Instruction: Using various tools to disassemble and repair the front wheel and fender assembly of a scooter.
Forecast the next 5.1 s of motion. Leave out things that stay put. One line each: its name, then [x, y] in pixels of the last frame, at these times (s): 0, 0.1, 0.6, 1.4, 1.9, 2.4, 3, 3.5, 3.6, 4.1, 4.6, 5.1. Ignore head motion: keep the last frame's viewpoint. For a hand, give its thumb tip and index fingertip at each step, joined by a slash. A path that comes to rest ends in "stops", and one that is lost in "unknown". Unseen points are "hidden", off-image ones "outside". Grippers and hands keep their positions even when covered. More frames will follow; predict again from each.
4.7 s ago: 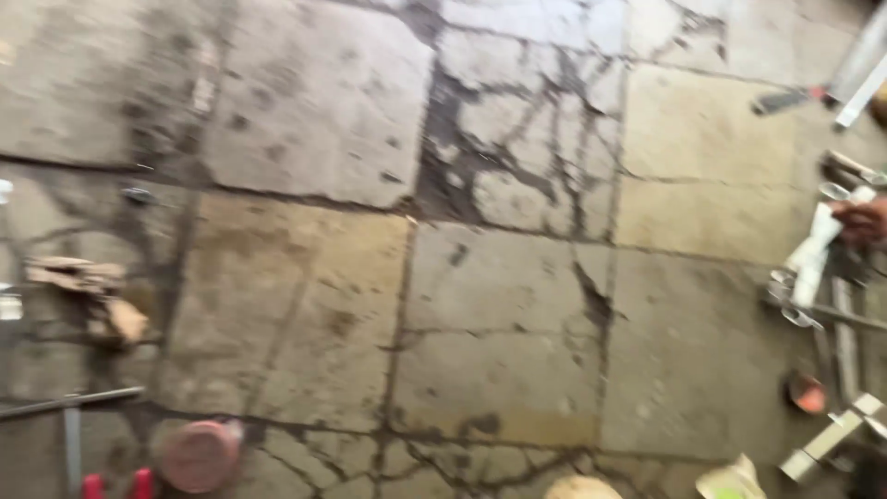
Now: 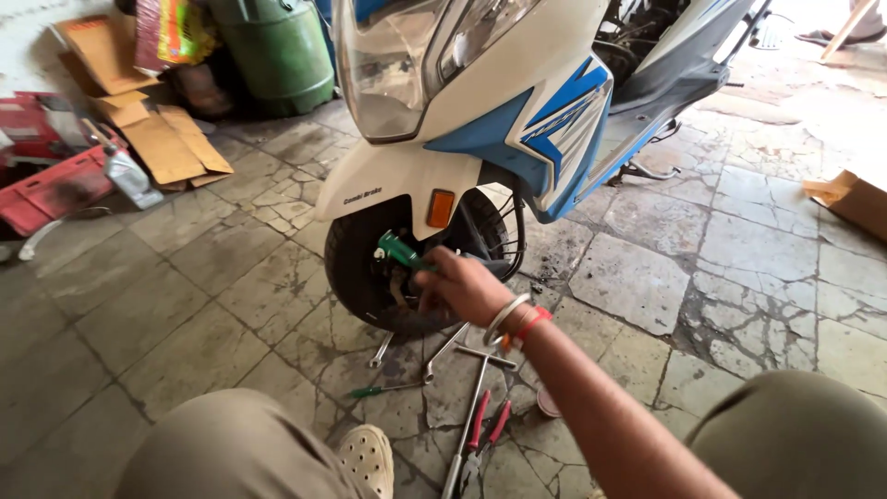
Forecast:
screwdriver with green handle and yellow shaft: [419, 263] [423, 238] [510, 231] [473, 277] [461, 320] [465, 316] [465, 317] [472, 315] [470, 317] [461, 312] [472, 311] [466, 318]
left hand: [31, 371]/[52, 373] [80, 349]/[99, 351] [480, 306]/[471, 309] [447, 303]/[481, 322] [456, 301]/[466, 308] [467, 311]/[477, 320] [467, 307]/[477, 317] [466, 304]/[472, 315] [468, 300]/[470, 319] [466, 313]/[496, 333] [467, 297]/[466, 309] [471, 301]/[468, 310]
right hand: [419, 277]/[429, 281] [426, 249]/[427, 256] [516, 224]/[500, 228] [466, 283]/[472, 272] [466, 322]/[457, 317] [473, 328]/[463, 331] [471, 324]/[460, 333] [483, 317]/[484, 322] [477, 314]/[482, 326] [461, 331]/[465, 339] [468, 315]/[480, 306] [462, 328]/[466, 310]

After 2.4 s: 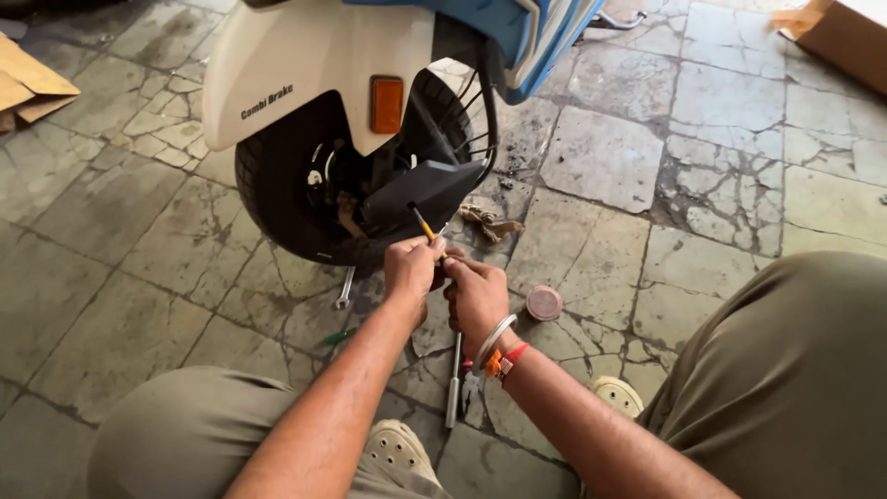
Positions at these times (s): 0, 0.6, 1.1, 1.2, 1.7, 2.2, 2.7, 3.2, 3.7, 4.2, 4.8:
left hand: [439, 240]/[451, 248] [438, 235]/[451, 245] [437, 232]/[444, 243] [438, 227]/[443, 247] [441, 244]/[478, 262] [435, 222]/[436, 236] [439, 225]/[437, 236] [434, 221]/[432, 227] [436, 221]/[437, 226] stops
right hand: [450, 260]/[438, 265] [447, 256]/[435, 268] [459, 244]/[461, 252] [451, 242]/[460, 256] [434, 263]/[439, 271] [442, 246]/[454, 233] [437, 262]/[439, 241] [439, 253]/[456, 229] [431, 255]/[464, 237] [443, 256]/[435, 262] [458, 255]/[448, 262]

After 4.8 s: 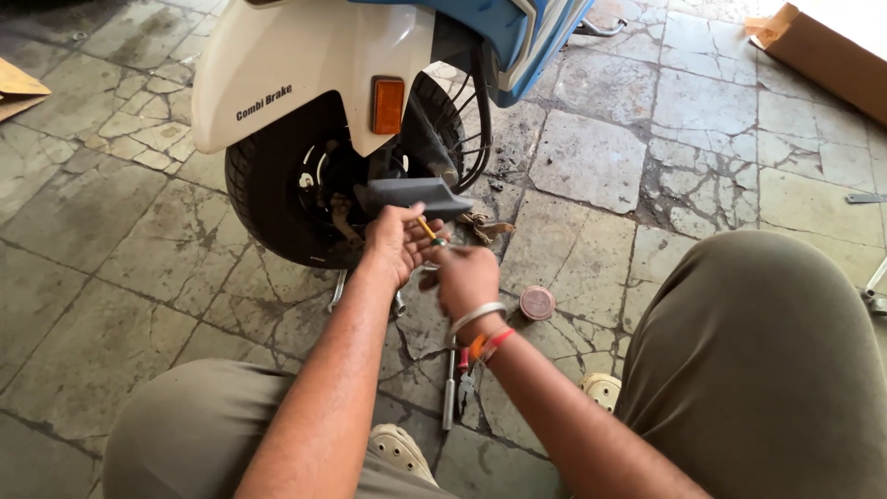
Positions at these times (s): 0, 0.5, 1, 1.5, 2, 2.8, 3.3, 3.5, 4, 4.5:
screwdriver with green handle and yellow shaft: [438, 240] [435, 248] [445, 244] [470, 228] [529, 189] [671, 300] [608, 272] [581, 265] [556, 272] [488, 295]
dark grey plastic fork cover: [413, 197] [408, 199] [409, 201] [437, 222] [475, 225] [624, 290] [604, 287] stops
scooter front wheel with white fender: [344, 154] [344, 154] [344, 154] [344, 154] [344, 154] [344, 154] [317, 176] [340, 164] [364, 172] [360, 138]
left hand: [423, 212]/[427, 215] [426, 218]/[429, 221] [410, 190]/[378, 205] [405, 186]/[412, 226] [423, 178]/[442, 209] [87, 96]/[101, 115] [225, 170]/[193, 186] [345, 215]/[275, 216] [449, 243]/[357, 230] [332, 226]/[303, 224]
right hand: [443, 247]/[433, 255] [433, 260]/[426, 270] [447, 252]/[447, 240] [474, 236]/[471, 223] [507, 214]/[527, 200] [655, 309]/[668, 312] [595, 284]/[613, 277] [570, 281]/[586, 272] [547, 287]/[556, 282] [470, 289]/[473, 297]

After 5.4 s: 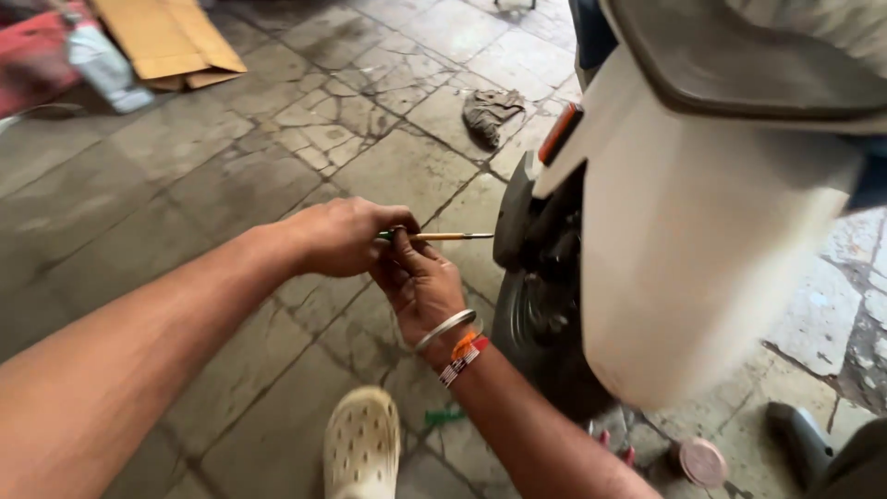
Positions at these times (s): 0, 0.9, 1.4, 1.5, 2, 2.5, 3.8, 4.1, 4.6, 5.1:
screwdriver with green handle and yellow shaft: [423, 236] [435, 208] [436, 209] [435, 208] [434, 212] [433, 210] [426, 209] [427, 218] [429, 231] [427, 231]
scooter front wheel with white fender: [631, 277] [631, 277] [631, 277] [631, 277] [631, 277] [631, 277] [631, 277] [617, 290] [623, 289] [604, 274]
left hand: [388, 257]/[410, 232] [406, 208]/[432, 203] [408, 212]/[434, 205] [407, 212]/[435, 204] [408, 215]/[433, 208] [409, 215]/[435, 206] [425, 196]/[403, 214] [421, 209]/[406, 217] [428, 226]/[411, 227] [424, 228]/[410, 231]
right hand: [406, 233]/[396, 232] [425, 206]/[418, 198] [428, 208]/[422, 200] [427, 207]/[421, 198] [427, 210]/[421, 202] [429, 209]/[423, 202] [452, 303]/[455, 298] [487, 321]/[489, 315] [517, 345]/[514, 333] [514, 343]/[510, 331]

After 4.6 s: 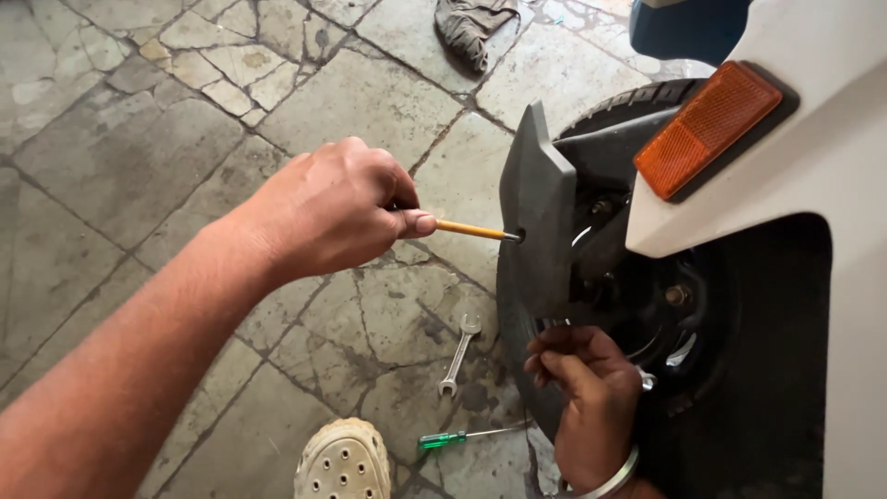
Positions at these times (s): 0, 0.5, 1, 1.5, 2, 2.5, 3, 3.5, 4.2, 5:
left hand: [439, 222]/[407, 216] [434, 225]/[405, 221] [431, 229]/[402, 227] [432, 226]/[399, 227] [435, 230]/[399, 226] [435, 229]/[400, 225] [422, 227]/[400, 226] [423, 209]/[391, 226] [417, 228]/[399, 228] [422, 229]/[400, 226]

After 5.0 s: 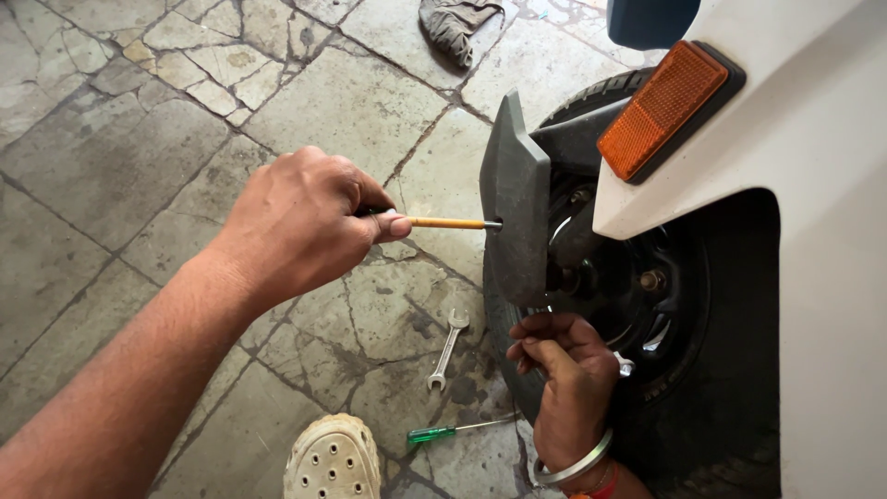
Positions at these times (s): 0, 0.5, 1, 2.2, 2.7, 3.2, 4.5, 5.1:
screwdriver with green handle and yellow shaft: [414, 222] [413, 222] [418, 217] [426, 200] [413, 172] [382, 196] [364, 214] [364, 227]
scooter front wheel with white fender: [668, 266] [668, 266] [668, 266] [668, 266] [668, 266] [668, 266] [672, 259] [712, 287]
left hand: [407, 224]/[386, 222] [406, 223]/[383, 222] [414, 214]/[382, 224] [425, 203]/[401, 196] [406, 182]/[388, 183] [354, 214]/[376, 198] [345, 230]/[362, 226] [345, 231]/[365, 226]

